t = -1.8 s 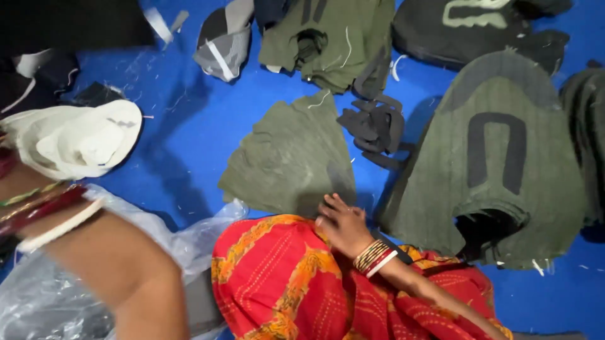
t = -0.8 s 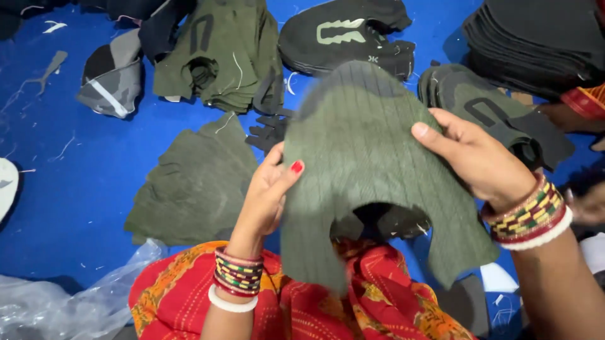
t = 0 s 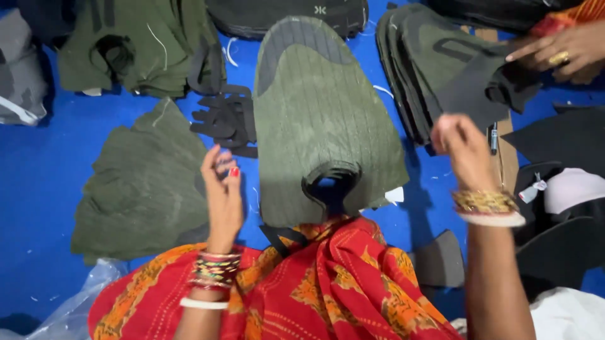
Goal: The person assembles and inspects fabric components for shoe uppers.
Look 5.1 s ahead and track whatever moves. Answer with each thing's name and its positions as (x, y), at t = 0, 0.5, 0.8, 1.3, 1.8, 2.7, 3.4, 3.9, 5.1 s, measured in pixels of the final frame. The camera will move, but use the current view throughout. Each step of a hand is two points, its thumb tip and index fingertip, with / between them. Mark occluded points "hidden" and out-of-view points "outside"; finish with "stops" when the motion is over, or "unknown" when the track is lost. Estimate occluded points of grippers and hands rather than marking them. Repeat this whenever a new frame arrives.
olive green shoe upper: (147, 194) (147, 194) (147, 194) (147, 194) (147, 194) (147, 194) (147, 194) (147, 194) (142, 211)
black U-shaped fabric strip: (282, 238) (282, 238) (282, 241) (294, 251) (322, 148) (319, 107) (337, 110) stops
small white paper label: (394, 195) (420, 215) (416, 217) stops
left hand: (237, 169)/(225, 151) (267, 234)/(261, 217) (272, 246)/(270, 225) (276, 267)/(290, 251) (299, 146)/(295, 121) (293, 103)/(291, 88) (302, 249)/(306, 223) (227, 239)/(208, 219) (225, 247)/(196, 213)
right hand: (445, 121)/(434, 124) (424, 218)/(426, 217) (434, 222)/(450, 225) (365, 240)/(354, 204) (342, 132)/(339, 122) (324, 87)/(318, 77) (325, 224)/(318, 178) (241, 259)/(239, 249) (250, 249)/(235, 245)

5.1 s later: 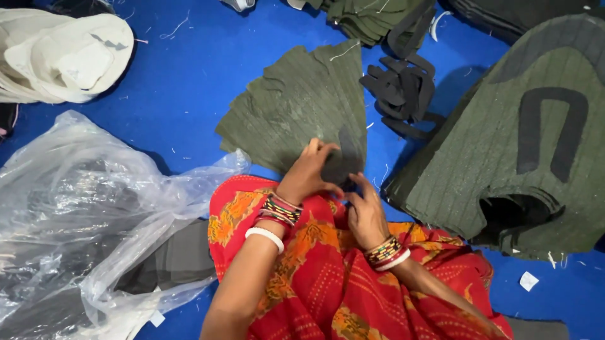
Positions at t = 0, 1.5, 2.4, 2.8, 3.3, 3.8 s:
olive green shoe upper: (302, 118) hidden outside outside (592, 152) outside
right hand: (357, 205)/(346, 193) (337, 184)/(330, 158) outside outside outside outside

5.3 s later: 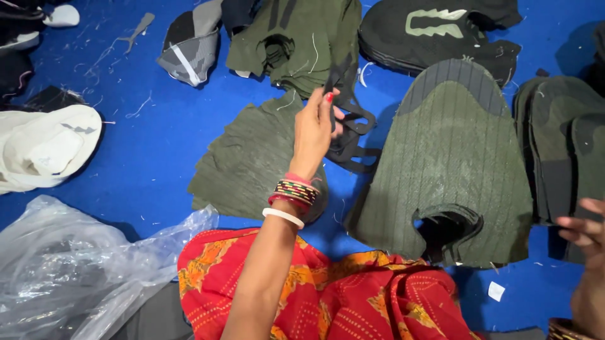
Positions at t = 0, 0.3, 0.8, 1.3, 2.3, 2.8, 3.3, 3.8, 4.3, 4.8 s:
black U-shaped fabric strip: (336, 90) (346, 79) (396, 125) (483, 113) (453, 135) (445, 138) (442, 140) (459, 146) stops
left hand: (331, 97)/(338, 93) (341, 100)/(352, 102) (376, 156)/(388, 125) (376, 95)/(372, 54) (422, 124)/(420, 103) (423, 122)/(425, 115) (422, 125)/(427, 115) (430, 170)/(428, 131) (325, 216)/(315, 193) (307, 214)/(301, 201)

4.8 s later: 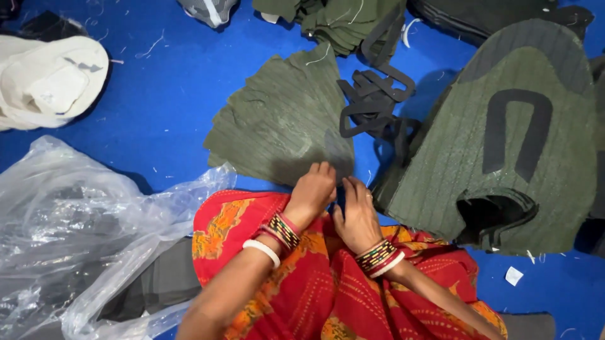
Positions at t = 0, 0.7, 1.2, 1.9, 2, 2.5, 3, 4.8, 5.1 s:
olive green shoe upper: (288, 121) (287, 124) (205, 74) (285, 26) (398, 70) (408, 240) (498, 165) (514, 133) (514, 133)
black U-shaped fabric strip: hidden hidden hidden hidden hidden hidden hidden (349, 136) (389, 183)
left hand: (333, 190)/(329, 175) (303, 155)/(292, 148) (133, 23)/(109, 17) (253, 45)/outside (313, 135)/(231, 57) outside/(372, 243) (364, 180)/(361, 120) (343, 145)/(337, 135) (385, 184)/(378, 169)
right hand: (337, 208)/(345, 180) (326, 187)/(329, 165) (321, 201)/(324, 170) (339, 190)/(407, 124) (373, 193)/(424, 155) outside (600, 224)/(576, 174) (494, 190)/(492, 178) (414, 199)/(428, 155)

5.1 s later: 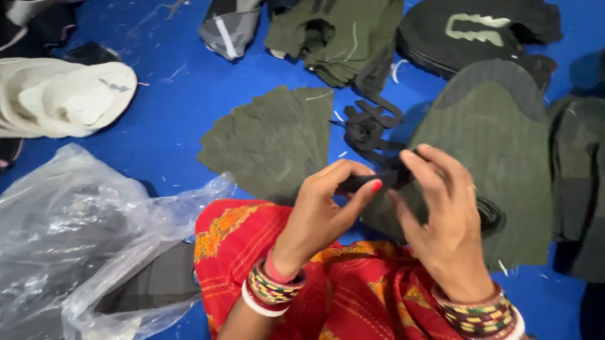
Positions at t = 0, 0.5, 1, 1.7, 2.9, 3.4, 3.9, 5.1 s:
olive green shoe upper: (272, 146) (272, 146) (272, 146) (272, 146) (272, 146) (272, 146) (272, 146) (221, 116)
black U-shaped fabric strip: (376, 179) (339, 98) (374, 118) (473, 180) (478, 134) (489, 143) stops
left hand: (373, 184)/(368, 172) (335, 117)/(324, 101) (358, 134)/(347, 105) (461, 149)/(473, 132) (461, 130)/(462, 112) (468, 215)/(471, 165) (321, 204)/(309, 179) (162, 68)/(160, 63)
right hand: (397, 198)/(406, 158) (418, 104)/(415, 98) (397, 129)/(402, 97) (504, 162)/(501, 156) (496, 132)/(494, 112) (487, 201)/(496, 161) (337, 215)/(335, 205) (306, 219)/(306, 186)

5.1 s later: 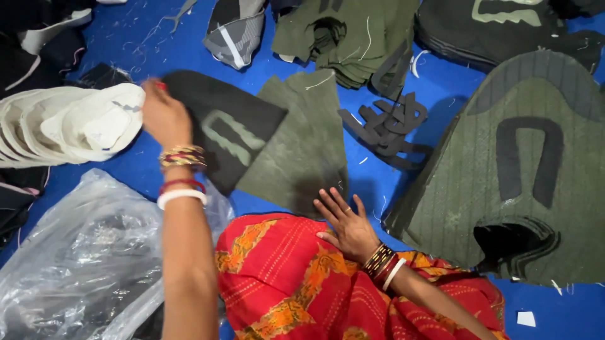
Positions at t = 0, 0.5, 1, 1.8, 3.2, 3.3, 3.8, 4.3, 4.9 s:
olive green shoe upper: (222, 127) outside (316, 298) (565, 177) outside stops
black U-shaped fabric strip: hidden hidden hidden (407, 136) (455, 148) (442, 137) (451, 131) (544, 188) (560, 146)
left hand: (154, 85)/(152, 78) outside outside/(191, 168) (454, 177)/(451, 136) (427, 135)/(435, 123) (420, 118)/(425, 108) (425, 117)/(432, 107) (520, 162)/(528, 139) (541, 115)/(543, 105)
right hand: (318, 234)/(316, 199) (342, 198)/(334, 190) (441, 249)/(434, 213) outside (541, 218)/(538, 185) (511, 202)/(509, 170) (532, 200)/(535, 165) (590, 167)/(590, 162) (600, 124)/(602, 111)

